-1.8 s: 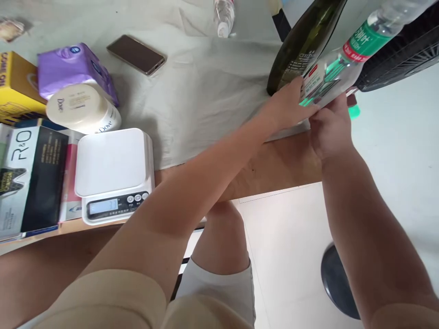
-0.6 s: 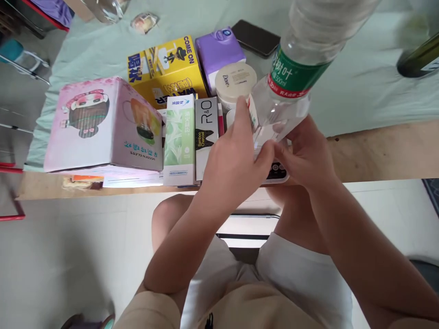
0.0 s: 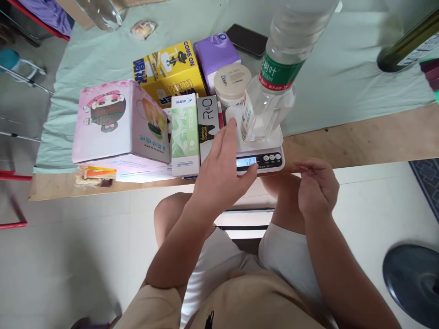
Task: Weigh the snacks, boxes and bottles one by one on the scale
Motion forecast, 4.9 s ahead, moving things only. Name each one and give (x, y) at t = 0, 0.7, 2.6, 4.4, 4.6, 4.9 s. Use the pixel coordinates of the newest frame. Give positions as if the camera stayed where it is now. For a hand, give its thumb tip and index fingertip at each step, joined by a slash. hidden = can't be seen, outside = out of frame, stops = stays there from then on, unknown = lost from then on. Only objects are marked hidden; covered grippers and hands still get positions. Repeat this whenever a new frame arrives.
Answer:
clear plastic bottle with green label: (280, 73) (282, 78) hidden (23, 119) stops
left hand: (252, 165)/(238, 120) (254, 162)/(247, 120) (13, 200)/(25, 181) unknown
right hand: (301, 174)/(298, 167) (291, 172)/(289, 158) unknown

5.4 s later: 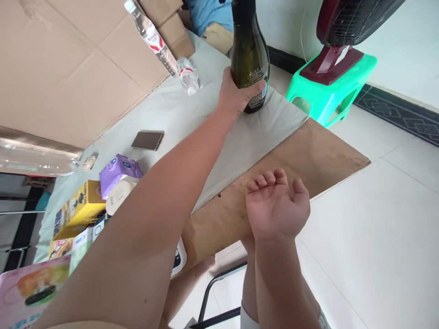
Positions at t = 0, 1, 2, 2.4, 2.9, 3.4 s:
dark green pump bottle: (249, 55) (67, 303) (83, 262) stops
left hand: (261, 85)/(246, 70) outside/(95, 276) (78, 326)/(27, 279) outside unknown
right hand: (294, 177)/(281, 176) outside/(91, 293) (112, 284)/(111, 250) (98, 300)/(102, 278) outside unknown

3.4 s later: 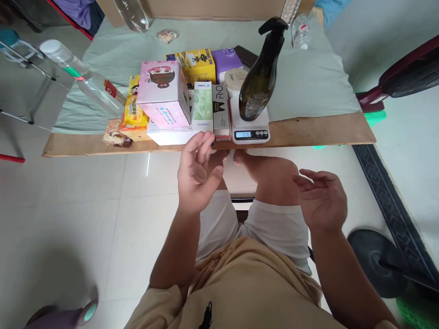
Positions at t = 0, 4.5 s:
left hand: (222, 173)/(202, 134) (238, 95)/(247, 79)
right hand: (333, 182)/(316, 176) (290, 100)/(279, 94)

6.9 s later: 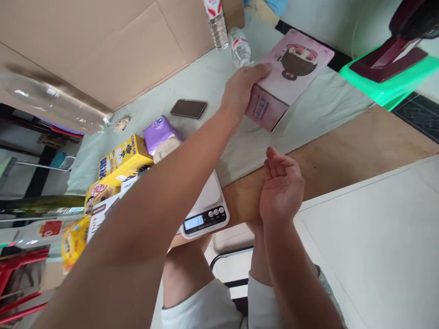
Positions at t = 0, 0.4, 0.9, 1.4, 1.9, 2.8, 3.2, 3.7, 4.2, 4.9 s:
pink cartoon box: (288, 78) (301, 75) (314, 72) stops
black and white R&O toothpaste box: (158, 217) (158, 217) (158, 217) (158, 217) (158, 217) (151, 226) (184, 196) (161, 209) (151, 223) (147, 220)
right hand: (289, 167)/(275, 161) (285, 164)/(270, 163) (281, 167)/(269, 165) (267, 173)/(262, 170) (168, 257)/(158, 240) (176, 253)/(170, 248) (197, 225)/(197, 213) (226, 186)/(226, 177) (225, 200)/(220, 188) (212, 217)/(207, 197)

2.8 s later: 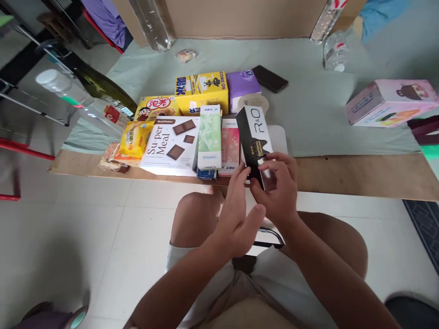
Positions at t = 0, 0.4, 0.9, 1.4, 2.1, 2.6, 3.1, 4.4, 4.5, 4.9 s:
black and white R&O toothpaste box: (255, 144) (292, 134) (285, 132) (272, 138) (282, 131) (287, 132) (317, 137) (298, 146) stops
light green toothpaste box: (209, 137) (209, 137) (209, 137) (209, 137) (209, 137) (209, 137) (209, 137) (245, 111) (255, 113) (285, 128)
left hand: (260, 200)/(250, 167) (305, 153)/(285, 154) (269, 141)/(275, 133) (254, 139)/(262, 135) (260, 135)/(273, 145) (271, 155)/(282, 136) (331, 168)/(326, 152) unknown
right hand: (254, 177)/(255, 170) (273, 166)/(276, 158) (304, 149)/(299, 145) (300, 158)/(292, 150) (291, 165)/(291, 149) (274, 160)/(272, 141) (303, 160)/(298, 148) (222, 172)/(225, 146) (233, 171)/(239, 146) (267, 166)/(279, 146)

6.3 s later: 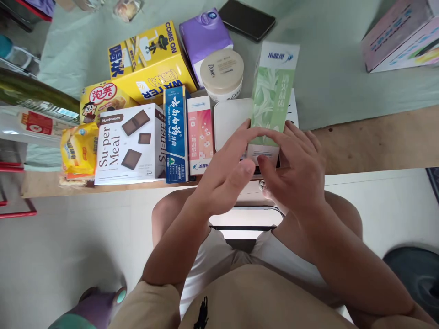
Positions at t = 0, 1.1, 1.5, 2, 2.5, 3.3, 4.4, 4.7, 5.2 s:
light green toothpaste box: (272, 99) (317, 120) stops
pink toothpaste box: (200, 134) (200, 134) (200, 134) (198, 152) (196, 159) (219, 171) (248, 122) (248, 122) (269, 110)
left hand: (250, 162)/(277, 132) (263, 131)/(289, 132) (64, 110)/(182, 115) (48, 112)/(152, 126) (60, 115)/(164, 127) (111, 121)/(155, 133) (207, 136)/(222, 134) (219, 138)/(230, 134) (257, 164)/(263, 121)
right hand: (264, 154)/(262, 134) (346, 136)/(330, 128) (219, 171)/(205, 157) (213, 182)/(192, 171) (214, 188)/(192, 178) (240, 211)/(230, 218) (280, 155)/(275, 141) (275, 153)/(275, 139) (265, 153)/(263, 128)

